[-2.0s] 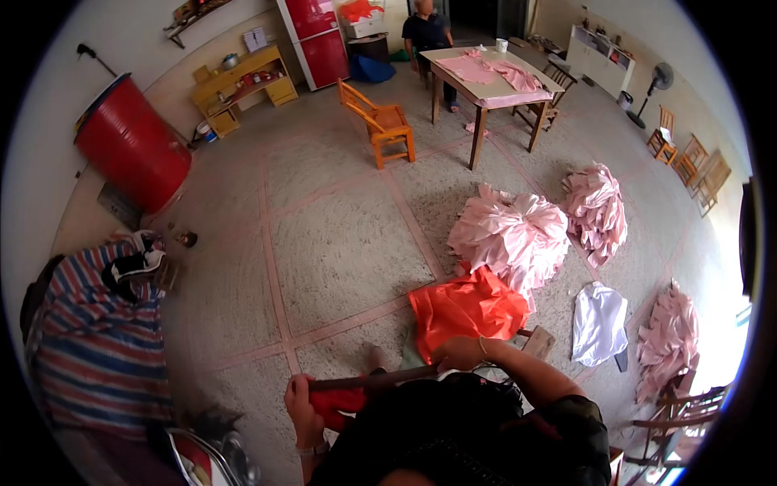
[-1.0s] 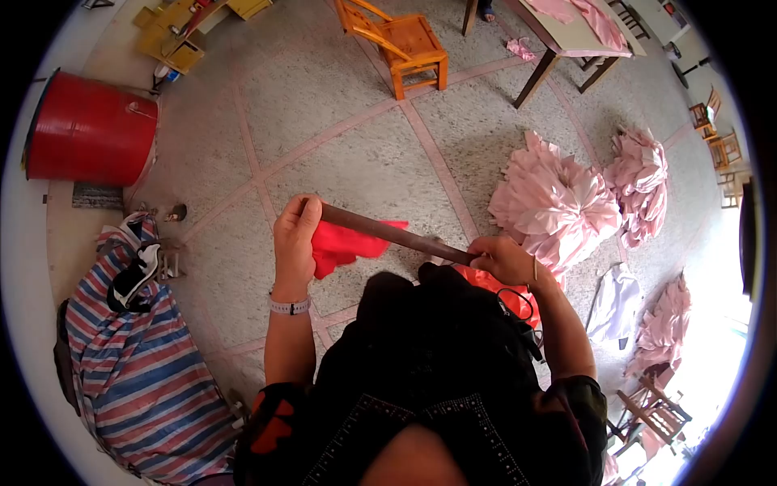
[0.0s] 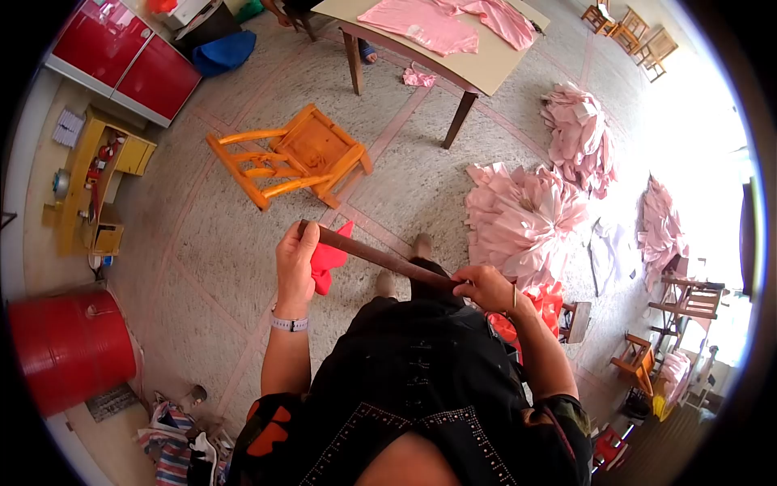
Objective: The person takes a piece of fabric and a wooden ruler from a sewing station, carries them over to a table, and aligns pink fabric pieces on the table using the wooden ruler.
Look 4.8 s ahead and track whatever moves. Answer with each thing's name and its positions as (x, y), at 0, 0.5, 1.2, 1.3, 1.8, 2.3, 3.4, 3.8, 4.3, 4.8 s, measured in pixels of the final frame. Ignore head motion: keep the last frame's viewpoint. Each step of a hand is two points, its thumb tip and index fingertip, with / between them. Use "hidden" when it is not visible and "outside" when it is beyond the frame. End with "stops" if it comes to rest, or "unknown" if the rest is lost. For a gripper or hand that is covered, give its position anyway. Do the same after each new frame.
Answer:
long dark wooden ruler: (381, 259) (406, 111) (438, 59) stops
small red fabric piece: (328, 258) (362, 142) (392, 94) (387, 86) (355, 56) (360, 53) (367, 53) (369, 51) stops
left hand: (312, 225)/(321, 233) (331, 114)/(337, 119) (379, 79)/(381, 86) (376, 73)/(378, 80) (352, 47)/(353, 54) (354, 46)/(355, 52) (363, 45)/(363, 52) (364, 44)/(364, 51) stops
right hand: (456, 292)/(454, 283) (460, 156)/(462, 158) (430, 80)/(431, 85) (426, 75)/(427, 79) (410, 68)/(412, 71) (409, 74)/(410, 77) (412, 75)/(413, 81) (413, 71)/(413, 77) stops

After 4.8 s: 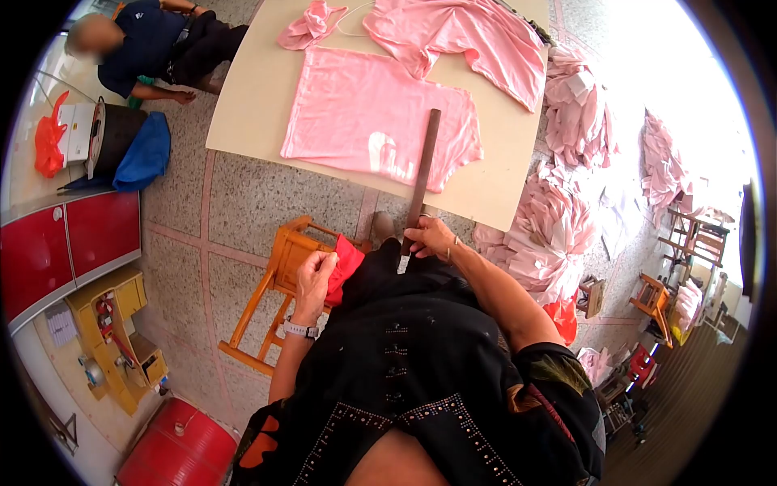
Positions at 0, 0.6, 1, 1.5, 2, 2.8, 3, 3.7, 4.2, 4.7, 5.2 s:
small red fabric piece: (344, 266) (343, 268) (338, 268) (319, 265) (288, 276) (275, 275) (273, 272) (251, 292) (256, 279) (259, 271) (281, 276)
left hand: (333, 256)/(337, 263) (333, 258)/(337, 266) (322, 254)/(329, 261) (303, 281)/(307, 284) (222, 292)/(226, 285) (226, 312)/(231, 307) (223, 317)/(229, 314) (216, 332)/(211, 314) (226, 311)/(225, 303) (224, 299)/(225, 296) (241, 308)/(245, 303)
right hand: (405, 232)/(406, 233) (407, 231)/(409, 234) (422, 239)/(422, 242) (339, 272)/(312, 265) (354, 232)/(353, 228) (315, 222)/(318, 220) (300, 208)/(304, 205) (281, 194)/(283, 192) (448, 168)/(456, 162) (436, 159)/(445, 143) (426, 145)/(438, 132)

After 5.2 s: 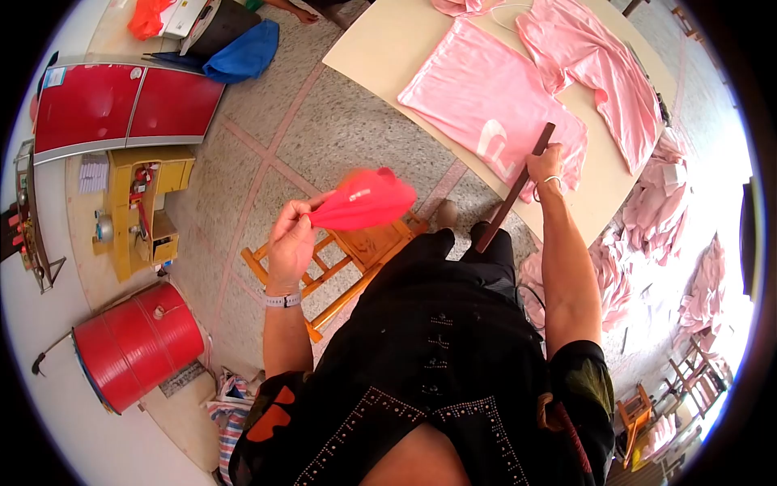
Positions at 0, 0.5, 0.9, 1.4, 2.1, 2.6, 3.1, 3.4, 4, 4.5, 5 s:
long dark wooden ruler: (518, 186) (495, 162) (406, 219) (381, 252) (360, 241) (367, 232) (355, 207) (352, 203) (352, 202) stops
small red fabric piece: (362, 202) (360, 186) (353, 164) (375, 154) (363, 160) (372, 166) (401, 160) (401, 174) (401, 163) (400, 172) (401, 165)
left hand: (304, 214)/(311, 211) (300, 183)/(308, 178) (294, 163)/(302, 158) (323, 142)/(333, 136) (321, 149)/(330, 143) (328, 166)/(329, 160) (354, 184)/(354, 174) (354, 189)/(356, 174) stops
right hand: (533, 155)/(547, 149) (544, 118)/(540, 126) (437, 150)/(446, 126) (433, 144)/(424, 132) (399, 149)/(392, 145) (417, 141)/(414, 141) (434, 130)/(432, 134) (433, 128)/(432, 135) (433, 130)/(431, 136) stops

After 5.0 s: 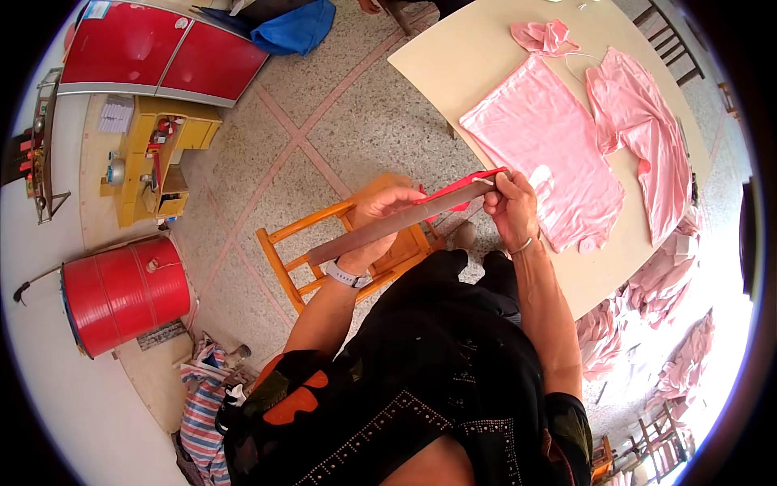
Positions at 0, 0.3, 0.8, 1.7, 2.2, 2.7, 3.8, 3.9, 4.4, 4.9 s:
long dark wooden ruler: (404, 219) (406, 220) (408, 222) (403, 243) (440, 252) (490, 234) (558, 201) (559, 202) (575, 207) (571, 209)
small red fabric piece: (454, 191) (455, 197) (456, 195) (423, 208) (368, 239) (402, 231) (402, 231) (402, 231) hidden hidden
small round pink tailor's chalk: (588, 243) (588, 243) (588, 243) (588, 243) (588, 243) (588, 243) (588, 243) (587, 250) (602, 272) hidden
left hand: (416, 209)/(421, 197) (420, 212)/(425, 200) (421, 216)/(425, 203) (383, 219)/(387, 211) (347, 241)/(350, 236) (411, 222)/(422, 232) (521, 235)/(519, 238) (526, 234)/(524, 237) (544, 238)/(544, 240) (539, 239)/(535, 241)
right hand: (501, 172)/(495, 174) (503, 176)/(499, 178) (505, 179)/(500, 181) (489, 188)/(484, 183) (520, 212)/(516, 206) (559, 220)/(558, 214) (583, 254)/(596, 244) (583, 255)/(596, 245) (604, 273)/(604, 266) (535, 252)/(532, 256)

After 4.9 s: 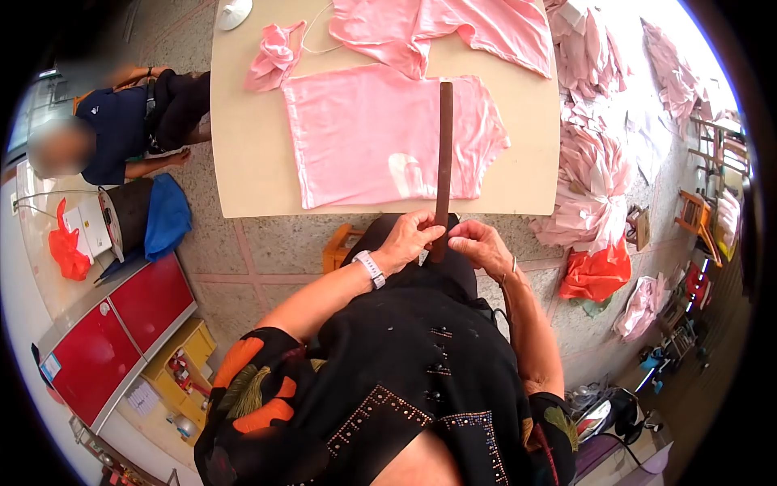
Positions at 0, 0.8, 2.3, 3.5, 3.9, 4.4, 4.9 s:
long dark wooden ruler: (444, 168) (482, 164) (467, 131) stops
left hand: (444, 227)/(445, 227) (312, 207)/(300, 202) (307, 196)/(297, 194) (308, 200)/(307, 187) (307, 198)/(307, 187) (284, 161)/(275, 155) (289, 115)/(282, 117)
right hand: (452, 240)/(455, 241) (465, 235)/(463, 233) (463, 200)/(461, 199) stops

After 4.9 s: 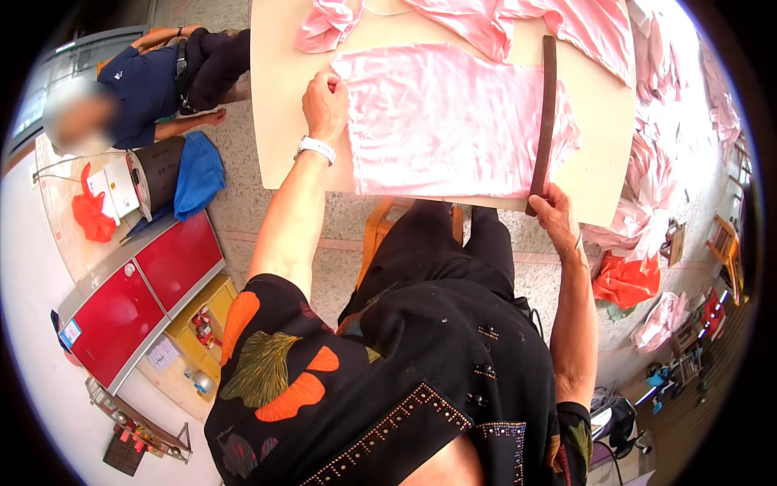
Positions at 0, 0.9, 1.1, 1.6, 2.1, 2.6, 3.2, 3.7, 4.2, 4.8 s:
long dark wooden ruler: (548, 124) (546, 123) (541, 121) (541, 119) (540, 117) (540, 118) (540, 118) (540, 118) (450, 125) (472, 114)
left hand: (345, 83)/(336, 84) (429, 168)/(434, 142) (398, 172)/(378, 140) (376, 117)/(354, 88) (415, 61)/(417, 48) (418, 68)/(420, 51) (404, 145)/(393, 106) (408, 142)/(405, 108) (398, 139)/(391, 111) (402, 140)/(383, 102)
right hand: (533, 198)/(532, 198) (532, 194)/(532, 197) (527, 195)/(527, 196) (529, 196)/(529, 198) (528, 193)/(529, 196) (527, 196)/(526, 194) (529, 195)/(528, 194) (528, 194)/(528, 194) (512, 188)/(516, 182) (518, 188)/(520, 186)

